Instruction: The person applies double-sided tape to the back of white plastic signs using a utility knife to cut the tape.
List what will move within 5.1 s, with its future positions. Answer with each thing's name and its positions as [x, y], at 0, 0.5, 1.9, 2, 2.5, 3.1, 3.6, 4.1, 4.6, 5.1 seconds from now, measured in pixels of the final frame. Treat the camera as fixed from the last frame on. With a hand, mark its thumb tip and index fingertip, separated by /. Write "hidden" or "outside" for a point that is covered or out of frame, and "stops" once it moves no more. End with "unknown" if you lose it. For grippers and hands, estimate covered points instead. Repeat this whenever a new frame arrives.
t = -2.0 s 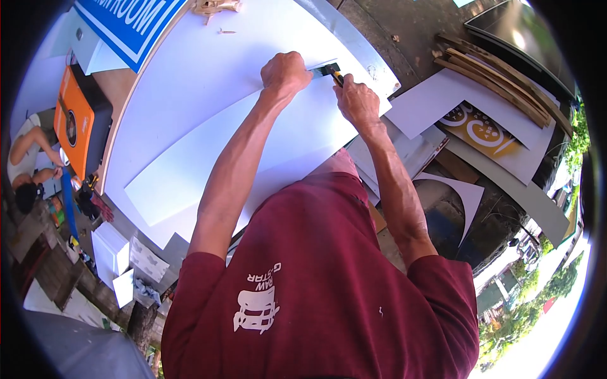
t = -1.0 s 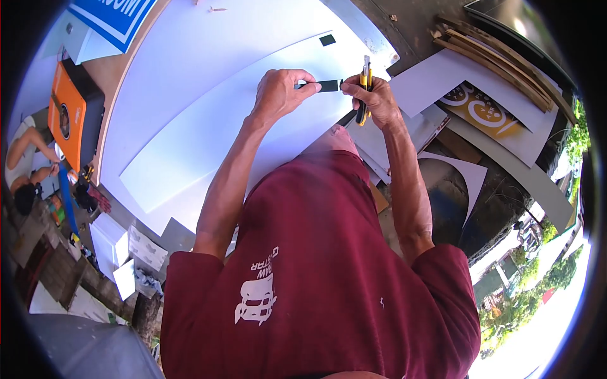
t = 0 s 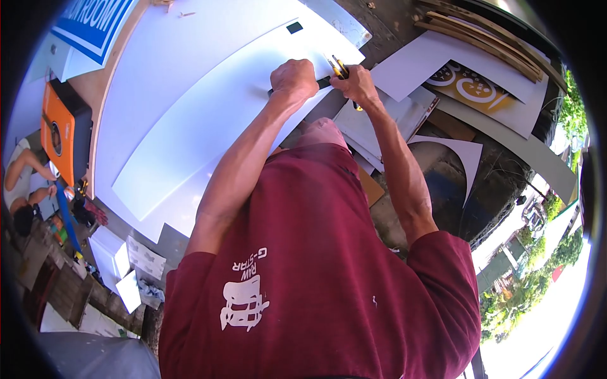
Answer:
yellow and black utility knife: [344, 77] [343, 76] [363, 110] [361, 102] [304, 95] [247, 95] [226, 66] [221, 65] [219, 65] [215, 75]
roll of dark green double-sided tape: [291, 89] [290, 88] [284, 87] [279, 89] [238, 109] [195, 129] [181, 105] stops
left hand: [305, 85]/[304, 82] [309, 85]/[304, 81] [302, 84]/[293, 84] [298, 83]/[291, 85] [254, 108]/[254, 101] [200, 125]/[205, 115] [187, 98]/[188, 96] [187, 99]/[185, 98] stops
right hand: [331, 79]/[341, 81] [325, 81]/[344, 77] [351, 111]/[363, 110] [342, 97]/[354, 103] [278, 90]/[284, 92] [224, 101]/[229, 98] [215, 81]/[226, 75] [211, 83]/[226, 64] [210, 83]/[226, 63] [204, 90]/[221, 71]

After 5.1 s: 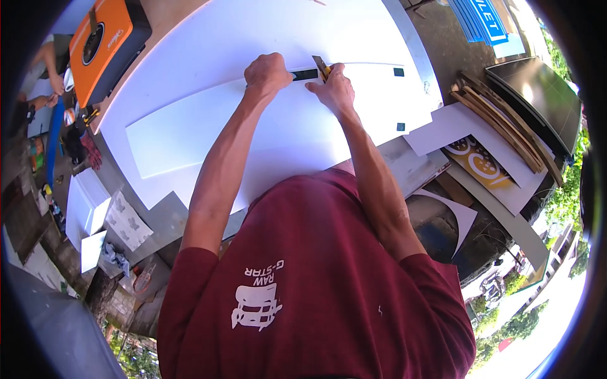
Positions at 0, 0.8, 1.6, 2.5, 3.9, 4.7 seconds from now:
yellow and black utility knife: [326, 74] [313, 93] [328, 139] [340, 135] [335, 152] [328, 173]
roll of dark green double-sided tape: [271, 80] [271, 80] [269, 140] [281, 137] stops
left hand: [282, 76]/[278, 78] [282, 75]/[278, 75] [288, 141]/[284, 136] [295, 136]/[292, 132] [300, 138]/[293, 133] [296, 131]/[291, 129]
right hand: [309, 81]/[331, 73] [306, 91]/[310, 103] [306, 137]/[307, 138] [324, 133]/[330, 136] [325, 150]/[337, 152] [319, 168]/[325, 173]

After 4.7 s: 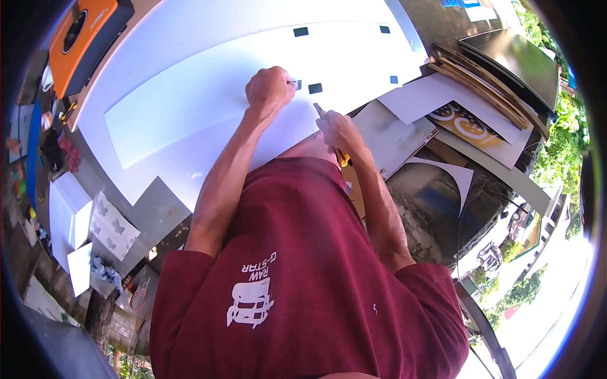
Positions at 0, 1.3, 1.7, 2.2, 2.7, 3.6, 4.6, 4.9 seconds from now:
yellow and black utility knife: [329, 127] [246, 118] [192, 115] [193, 66] [203, 61] [196, 58] [184, 77] [192, 104]
roll of dark green double-sided tape: [278, 91] [194, 142] [149, 146] [145, 94] [153, 86] [154, 83] [154, 82] [140, 98]
left hand: [293, 84]/[287, 83] [208, 135]/[209, 129] [154, 134]/[156, 130] [153, 85]/[152, 85] [162, 78]/[160, 79] [158, 77]/[157, 77] [160, 77]/[158, 76] [148, 81]/[146, 84]
right hand: [319, 121]/[326, 128] [226, 123]/[232, 124] [174, 115]/[180, 116] [179, 71]/[188, 72] [190, 65]/[200, 68] [184, 71]/[201, 66] [181, 80]/[189, 84] [179, 99]/[190, 105]

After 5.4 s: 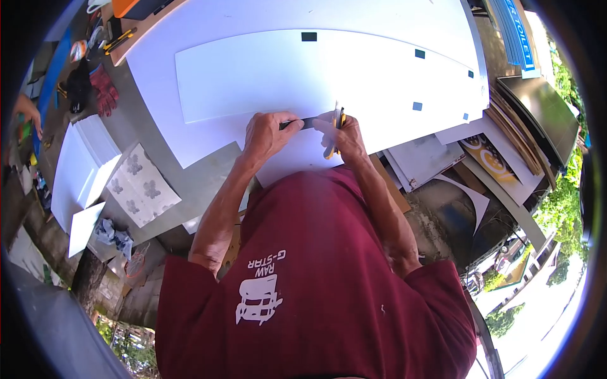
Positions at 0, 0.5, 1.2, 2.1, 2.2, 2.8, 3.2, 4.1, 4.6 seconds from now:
yellow and black utility knife: [339, 128] [341, 134] [329, 96] [325, 97] [327, 96] [320, 118] [322, 140] [398, 132] [433, 127]
roll of dark green double-sided tape: [283, 128] [276, 147] [274, 102] [277, 101] [277, 101] [276, 102] [276, 100] [188, 108] [190, 117]
left hand: [301, 124]/[295, 122] [294, 128]/[289, 128] [289, 98]/[286, 97] [288, 96]/[287, 95] [289, 98]/[286, 98] [290, 98]/[287, 97] [289, 95]/[285, 94] [174, 91]/[174, 89] [181, 95]/[181, 96]
right hand: [315, 123]/[316, 125] [319, 127]/[320, 130] [313, 99]/[324, 104] [308, 101]/[332, 100] [309, 102]/[335, 99] [314, 114]/[322, 119] [313, 127]/[321, 132] [403, 114]/[404, 118] [442, 113]/[439, 113]

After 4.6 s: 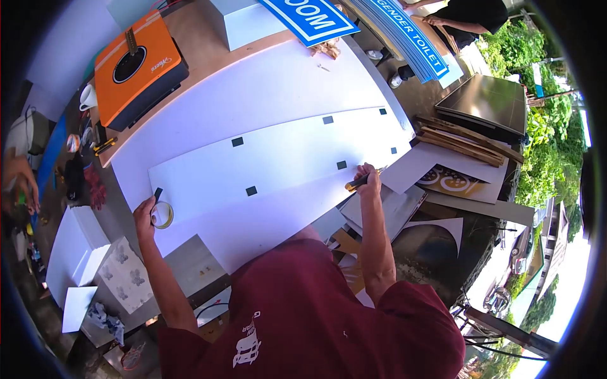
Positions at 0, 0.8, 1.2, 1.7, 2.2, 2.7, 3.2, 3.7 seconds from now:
yellow and black utility knife: [362, 180] [249, 212] [205, 226] [186, 201] [182, 178] stops
roll of dark green double-sided tape: [161, 215] [201, 240] [180, 245] [157, 218] [155, 200] stops
left hand: [152, 197]/[153, 198] [199, 226]/[201, 225] [184, 234]/[184, 232] [163, 211]/[161, 209] [162, 193]/[159, 191] stops
right hand: [365, 163]/[363, 165] [232, 214]/[234, 208] [189, 231]/[197, 229] [173, 203]/[180, 204] [174, 185]/[185, 184] stops

